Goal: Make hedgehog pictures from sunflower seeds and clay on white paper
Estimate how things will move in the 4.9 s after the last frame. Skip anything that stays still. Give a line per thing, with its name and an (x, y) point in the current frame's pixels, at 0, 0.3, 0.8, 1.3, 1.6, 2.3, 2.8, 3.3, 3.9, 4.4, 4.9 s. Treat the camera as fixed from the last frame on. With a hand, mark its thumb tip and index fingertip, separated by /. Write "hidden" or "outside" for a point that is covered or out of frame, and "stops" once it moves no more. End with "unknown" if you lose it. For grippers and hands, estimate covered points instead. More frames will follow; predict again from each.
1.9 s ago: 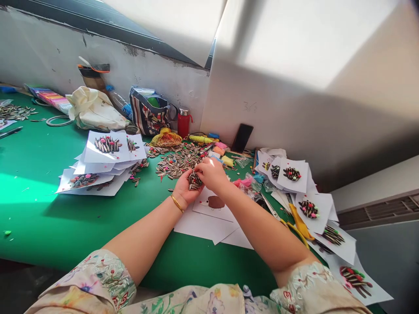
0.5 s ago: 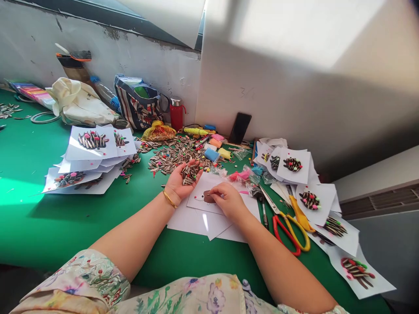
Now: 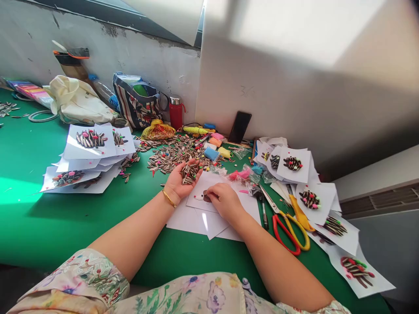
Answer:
right hand: (209, 194)/(205, 196) (208, 194)/(205, 198) (208, 194)/(205, 198) (206, 188)/(203, 190) (204, 168)/(202, 165) (205, 157)/(200, 155) (190, 168)/(188, 167) (191, 168)/(191, 169) (209, 172)/(203, 167) (215, 186)/(210, 185) (201, 203)/(199, 197)

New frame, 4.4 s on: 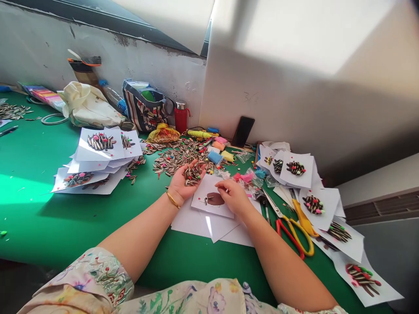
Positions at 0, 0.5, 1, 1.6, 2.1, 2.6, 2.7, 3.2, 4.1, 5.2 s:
right hand: (219, 189)/(214, 188) (206, 205)/(203, 200) (217, 196)/(215, 199) (215, 193)/(213, 197) (213, 194)/(208, 197) (214, 196)/(208, 199) (214, 197)/(208, 199) (213, 199)/(210, 203) (199, 182)/(199, 183) (216, 198)/(213, 201)

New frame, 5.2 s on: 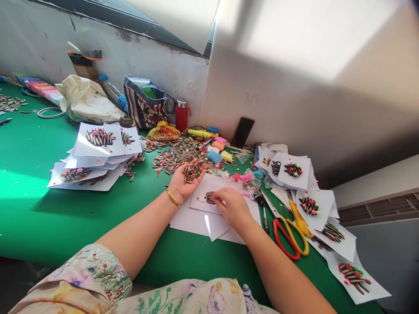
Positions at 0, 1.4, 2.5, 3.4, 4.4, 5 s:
right hand: (215, 197)/(213, 200) (213, 201)/(209, 202) (195, 181)/(191, 180) (216, 192)/(210, 193) (213, 192)/(208, 195) (208, 189)/(205, 190)

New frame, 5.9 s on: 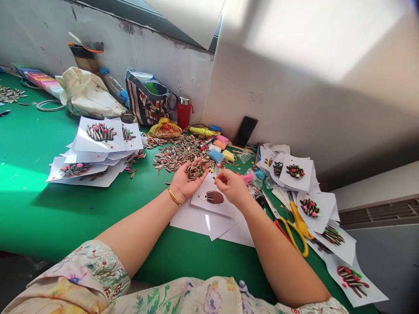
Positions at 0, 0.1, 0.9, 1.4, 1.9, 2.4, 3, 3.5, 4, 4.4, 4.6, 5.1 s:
right hand: (217, 181)/(216, 182) (219, 184)/(217, 184) (216, 189)/(210, 190) (215, 190)/(208, 192) (217, 190)/(209, 190) (201, 171)/(196, 169) (196, 173)/(190, 167) (196, 167)/(190, 166) (216, 179)/(210, 179) (218, 202)/(213, 202) stops

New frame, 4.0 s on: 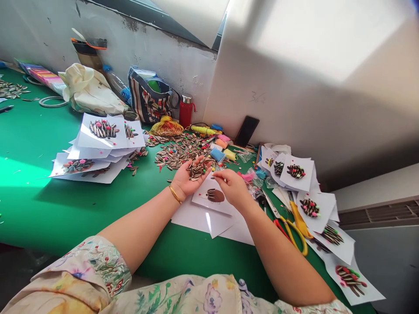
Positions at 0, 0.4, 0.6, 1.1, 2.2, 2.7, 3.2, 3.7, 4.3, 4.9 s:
right hand: (217, 178)/(211, 177) (219, 200)/(214, 200) (217, 199)/(213, 200) (215, 200)/(211, 201) (204, 172)/(201, 171) (199, 165)/(198, 168) (202, 162)/(199, 164) (199, 168)/(192, 166) (214, 173)/(213, 174) (225, 190)/(220, 189)

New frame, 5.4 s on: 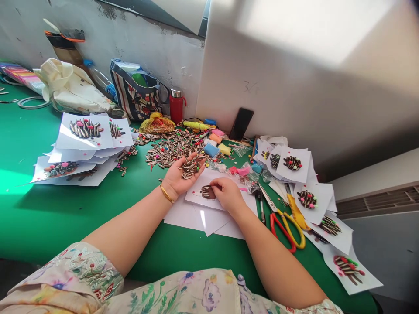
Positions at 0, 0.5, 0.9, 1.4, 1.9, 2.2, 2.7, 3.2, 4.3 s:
right hand: (215, 187)/(209, 187) (214, 186)/(208, 188) (214, 185)/(209, 184) (195, 166)/(192, 166) (207, 162)/(204, 162) (217, 186)/(215, 185) (216, 188)/(211, 189) (214, 188)/(209, 189) (188, 165)/(184, 165)

